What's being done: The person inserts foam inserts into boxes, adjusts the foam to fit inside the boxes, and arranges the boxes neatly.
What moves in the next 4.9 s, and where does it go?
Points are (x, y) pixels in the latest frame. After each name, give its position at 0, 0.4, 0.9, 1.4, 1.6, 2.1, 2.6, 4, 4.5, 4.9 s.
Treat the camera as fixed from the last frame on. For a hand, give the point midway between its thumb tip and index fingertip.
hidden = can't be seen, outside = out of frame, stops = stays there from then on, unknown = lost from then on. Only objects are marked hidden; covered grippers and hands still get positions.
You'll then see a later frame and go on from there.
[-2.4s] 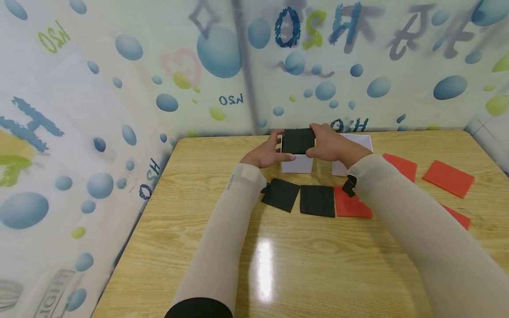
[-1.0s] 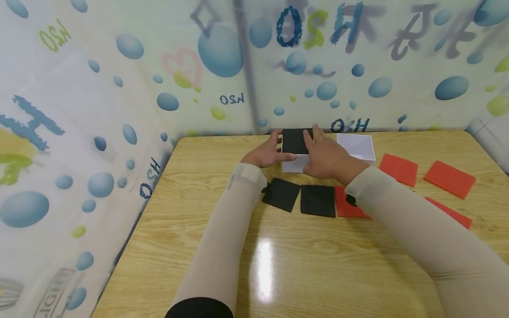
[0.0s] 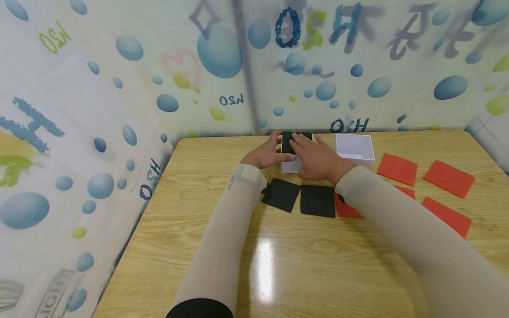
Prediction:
right hand: (291, 157) (290, 158) (290, 161) (290, 161) (290, 161) (290, 159) (293, 164) (323, 205) (322, 198) (323, 190)

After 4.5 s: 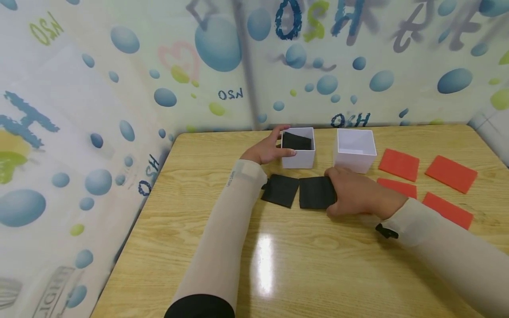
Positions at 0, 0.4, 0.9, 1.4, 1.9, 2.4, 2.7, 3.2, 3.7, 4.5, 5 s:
black foam sheet: (317, 193) (317, 187) (317, 178) (316, 168) (309, 155) (301, 146) (298, 142) (297, 137) (298, 136) (294, 136) (293, 137)
right hand: (322, 194) (324, 186) (323, 178) (322, 166) (315, 154) (307, 143) (304, 137) (302, 135) (304, 133) (294, 147) (293, 152)

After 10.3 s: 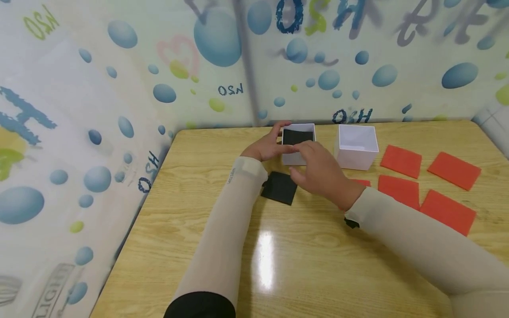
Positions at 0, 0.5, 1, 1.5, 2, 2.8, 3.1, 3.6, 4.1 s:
black foam sheet: (279, 188) (280, 187) (279, 187) (283, 186) (289, 184) (301, 165) (302, 151) (301, 134) (300, 133)
right hand: (288, 160) (285, 189) (286, 193) (290, 189) (294, 183) (308, 161) (308, 148) (310, 131) (307, 128)

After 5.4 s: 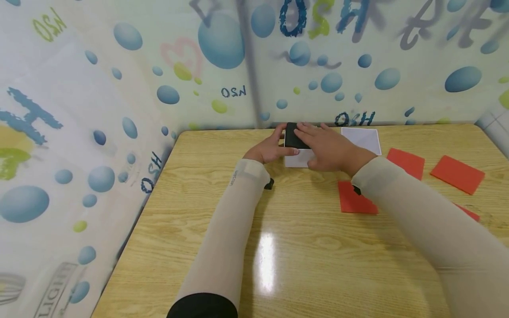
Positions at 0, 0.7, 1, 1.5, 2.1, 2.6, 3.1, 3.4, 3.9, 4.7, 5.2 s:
left hand: (290, 137) (290, 136) (291, 137) (291, 137) (291, 137) (291, 136) (291, 137) (291, 136) (291, 137) (290, 133) (296, 119)
right hand: (299, 146) (295, 152) (293, 155) (293, 157) (292, 157) (292, 159) (292, 158) (292, 159) (291, 158) (297, 147) (323, 148)

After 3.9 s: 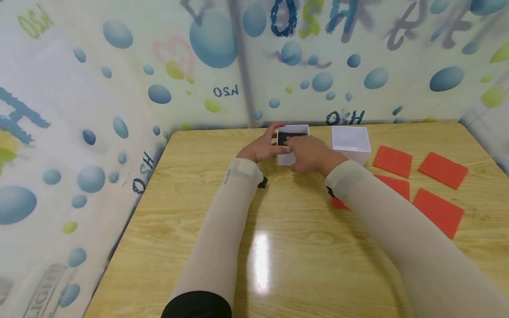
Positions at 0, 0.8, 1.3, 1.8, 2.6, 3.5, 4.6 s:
left hand: (283, 136) (282, 132) (288, 118) (330, 135) (340, 137) stops
right hand: (284, 157) (289, 146) (314, 146) (343, 150) (361, 170) (359, 178) (352, 191)

